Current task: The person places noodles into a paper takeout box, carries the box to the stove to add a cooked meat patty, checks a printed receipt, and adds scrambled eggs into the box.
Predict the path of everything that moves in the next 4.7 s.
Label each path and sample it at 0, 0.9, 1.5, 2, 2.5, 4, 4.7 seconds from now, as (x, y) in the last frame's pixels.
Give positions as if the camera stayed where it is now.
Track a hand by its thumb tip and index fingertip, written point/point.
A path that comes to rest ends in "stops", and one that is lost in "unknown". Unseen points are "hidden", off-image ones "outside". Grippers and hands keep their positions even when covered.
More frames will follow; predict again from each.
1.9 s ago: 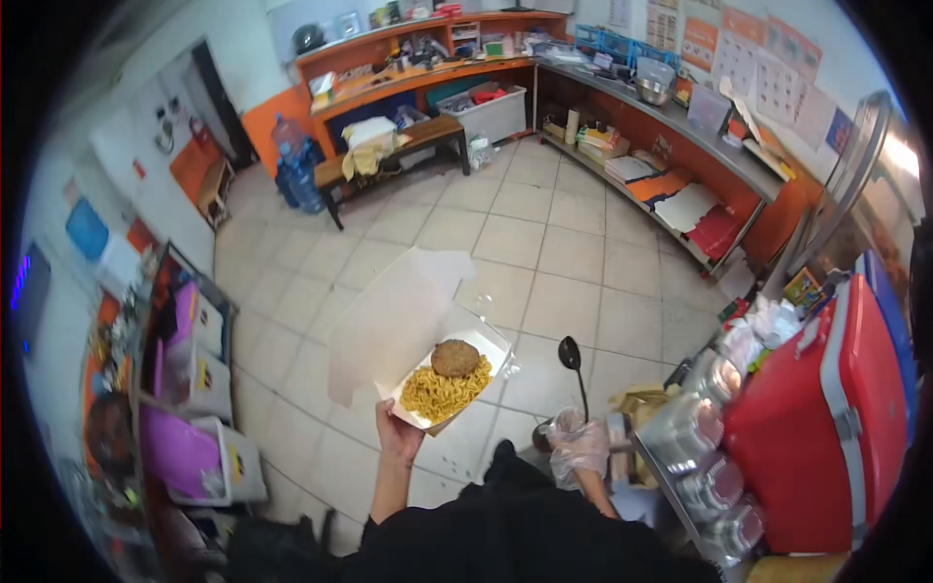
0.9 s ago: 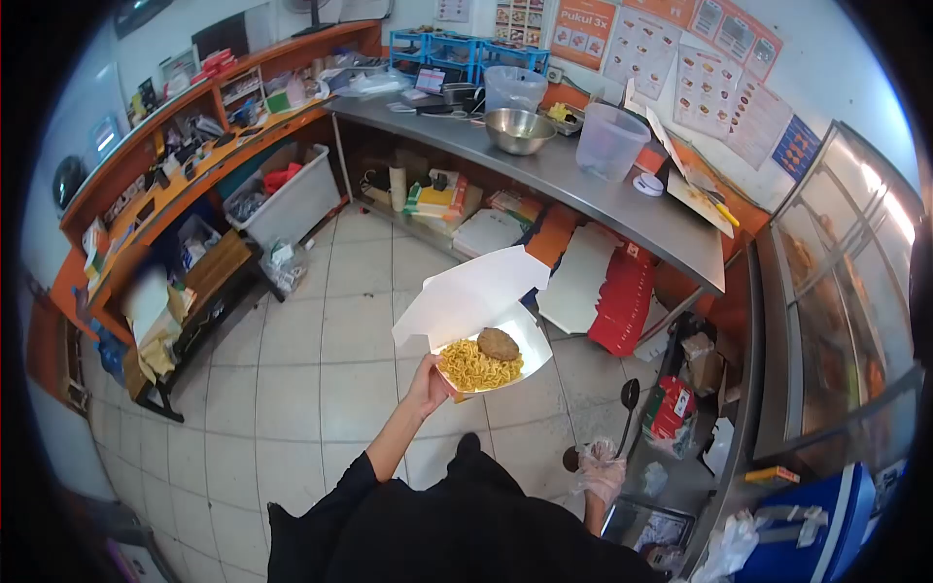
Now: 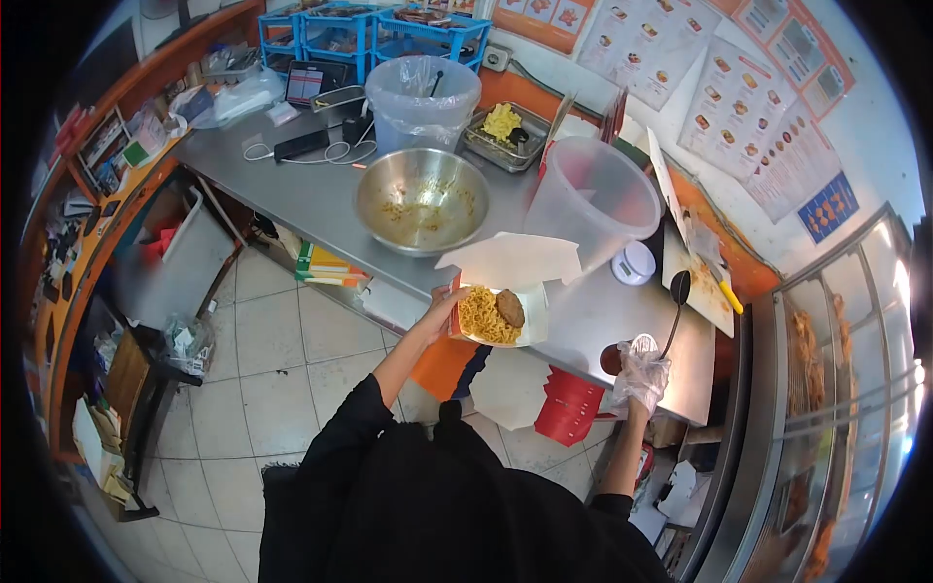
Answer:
paper takeout box with noodles and patty: (496, 312) (500, 279) stops
long black serving spoon: (675, 313) (550, 253) (347, 260) (347, 260) (347, 260) hidden hidden
sealed cup of brown drink: (628, 354) (610, 317) stops
steel mixing bowl: (423, 201) (411, 199) (339, 243) (463, 408) outside hidden hidden
left hand: (467, 284)/(460, 282) (367, 227)/(360, 236) (284, 277)/(289, 265) (367, 365)/(395, 375) outside unknown
right hand: (625, 354)/(655, 363) (561, 294)/(573, 287) (425, 276)/(442, 274) (528, 480)/(533, 467) outside unknown

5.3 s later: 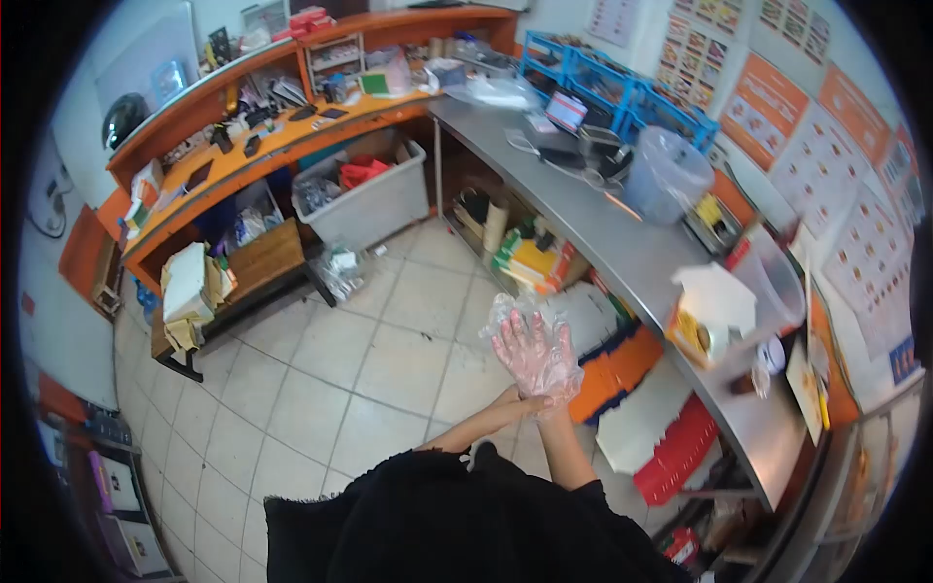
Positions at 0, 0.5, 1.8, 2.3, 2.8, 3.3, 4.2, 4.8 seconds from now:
printed receipt: hidden hidden (323, 130) (323, 130) (323, 130) (314, 112) (438, 74) (515, 141)
crumpled white paper slip: hidden (348, 72) (354, 87) (356, 93) (350, 90) (355, 99) stops
left hand: (549, 399)/(550, 375) (434, 203)/(437, 198) (358, 100)/(355, 96) (356, 100)/(356, 99) (353, 93)/(352, 82) (307, 105)/(305, 106) (424, 56)/(435, 56) (514, 105)/(529, 109)
right hand: (571, 326)/(541, 311) (445, 142)/(422, 136) (423, 77)/(413, 80) (406, 74)/(399, 80) (403, 73)/(396, 80) (394, 74)/(386, 79) (425, 65)/(431, 71) (491, 135)/(494, 145)

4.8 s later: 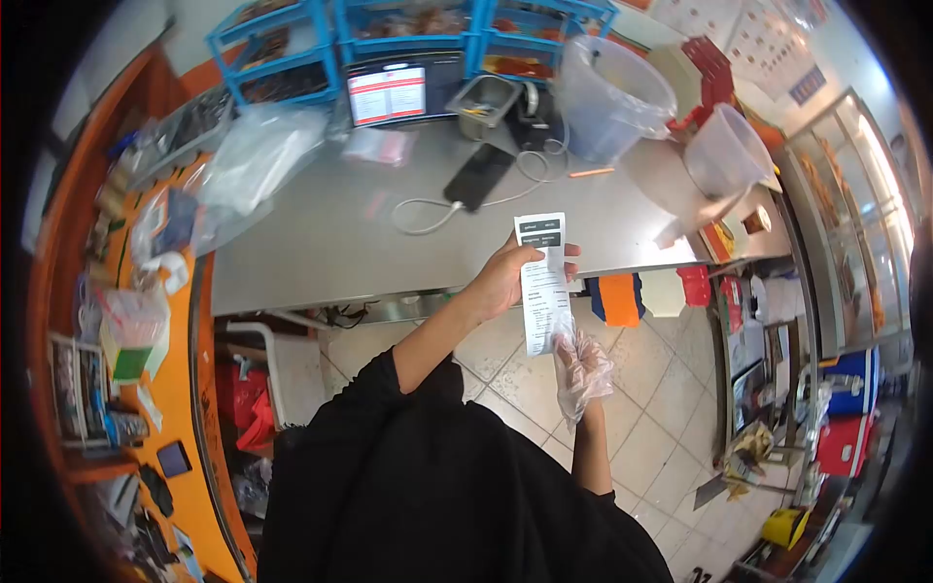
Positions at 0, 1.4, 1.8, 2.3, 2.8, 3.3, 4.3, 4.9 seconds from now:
paper takeout box with noodles and patty: (714, 233) (711, 208) (656, 195) stops
printed receipt: (545, 284) (671, 155) (549, 111) (454, 102) (430, 101) (437, 104) (573, 111) (556, 131)
left hand: (542, 255)/(557, 231) (685, 120)/(683, 119) (542, 69)/(549, 68) (428, 68)/(444, 66) (395, 74)/(408, 71) (402, 75)/(416, 72) (571, 68)/(580, 71) (546, 89)/(554, 88)
right hand: (556, 337)/(554, 332) (695, 224)/(699, 236) (645, 221)/(643, 223) (638, 103)/(637, 93) outside outside (670, 42)/(664, 50) (635, 90)/(639, 89)

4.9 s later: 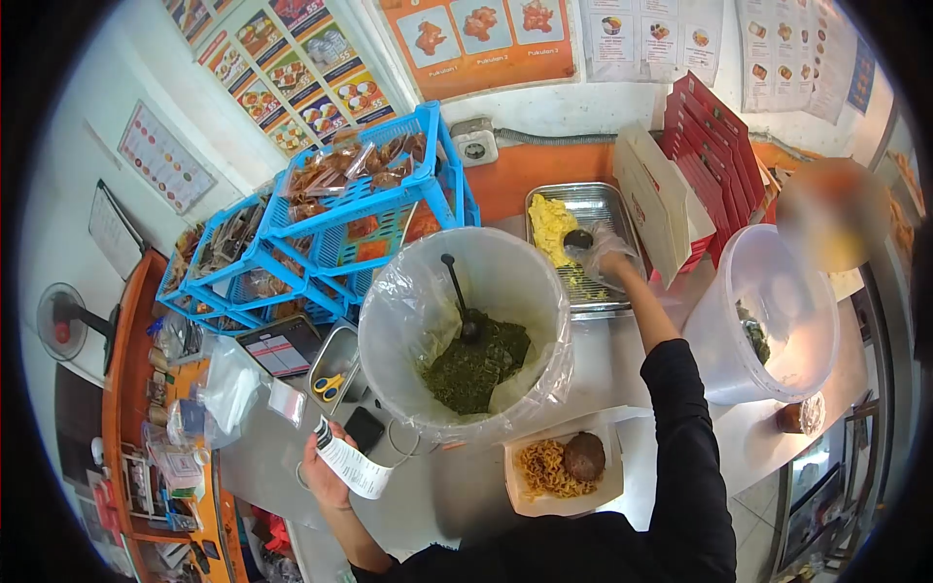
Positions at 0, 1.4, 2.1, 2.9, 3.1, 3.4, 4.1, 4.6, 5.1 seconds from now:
printed receipt: (351, 462) (363, 479) (362, 486) (370, 475) (370, 481) (370, 483) (370, 488) (379, 485) (384, 484)
small black scoop cup: (579, 242) hidden hidden hidden hidden hidden (593, 274) (615, 277) hidden
left hand: (311, 435)/(324, 426) (324, 459)/(330, 446) (322, 467)/(327, 455) (332, 458)/(337, 446) (332, 464)/(337, 452) unknown
right hand: (573, 252)/(588, 237) (570, 251)/(568, 238) (588, 224)/(581, 204) (581, 286)/(563, 250) (585, 290)/(567, 262) (581, 296)/(580, 278) (591, 262)/(591, 248) (615, 285)/(613, 271) (609, 279)/(607, 272)

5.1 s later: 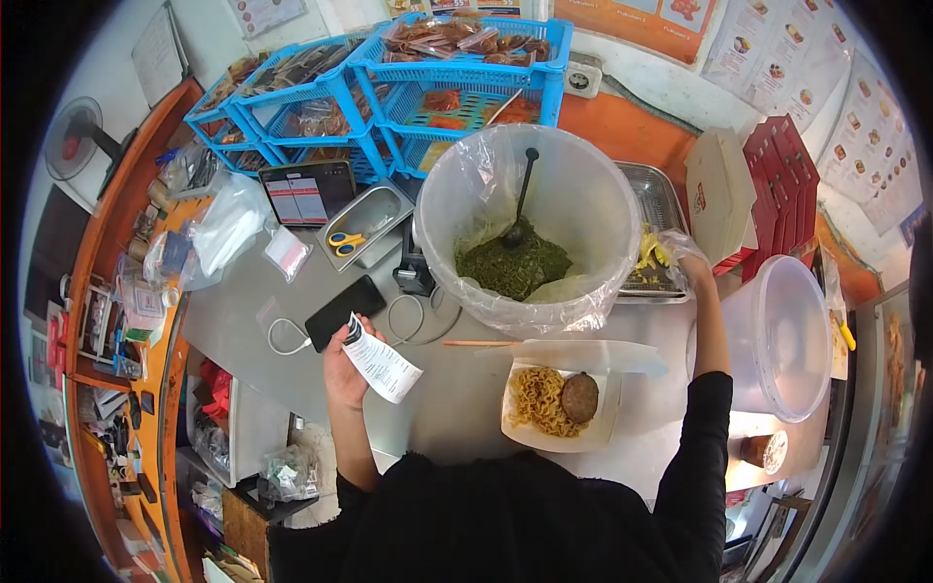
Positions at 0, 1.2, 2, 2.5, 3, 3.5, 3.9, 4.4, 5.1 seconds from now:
printed receipt: (379, 360) (387, 367) (388, 368) (384, 366) (383, 372) (382, 378) (384, 392) (441, 395) (467, 407)
small black scoop cup: hidden hidden hidden hidden hidden (662, 273) (662, 386) (598, 421) (619, 396)
portion of scrambled eggs: hidden hidden hidden hidden hidden (659, 271) (655, 403) (568, 454) (561, 453)
right hand: (662, 241)/(659, 237) (645, 255)/(649, 243) (652, 254)/(658, 237) (656, 240)/(656, 223) (647, 294)/(645, 259) (660, 289)/(660, 260) (651, 398)/(660, 366) (584, 460)/(582, 430) (624, 417)/(632, 387)

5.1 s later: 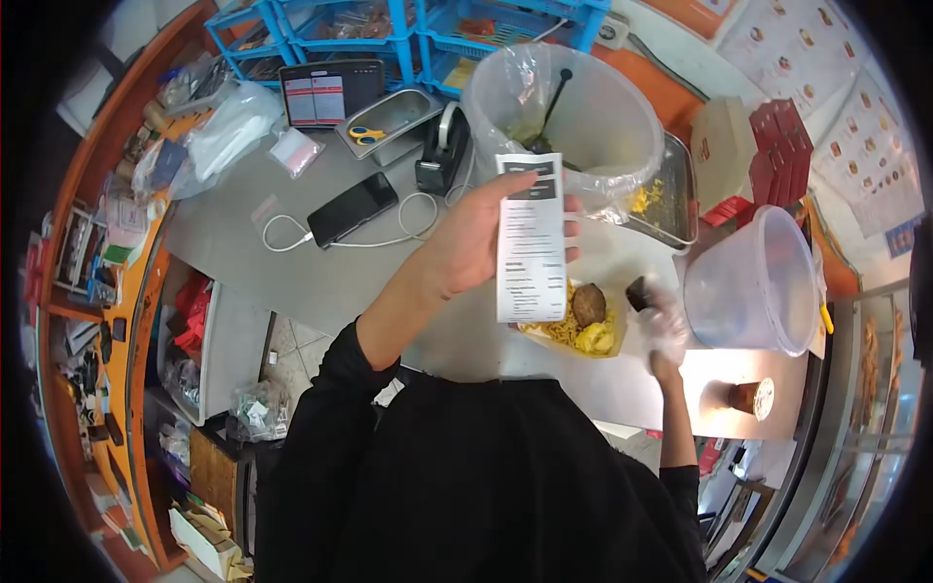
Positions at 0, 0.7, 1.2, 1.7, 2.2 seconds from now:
printed receipt: (531, 238) (552, 179) (556, 186) (560, 192) (538, 195)
small black scoop cup: (640, 293) (665, 192) stops
left hand: (529, 173)/(560, 180) (544, 101)/(586, 113) unknown
right hand: (644, 315)/(650, 287) (678, 188)/(671, 180) (764, 182)/(793, 166) (709, 194)/(710, 183) (681, 191)/(687, 181)

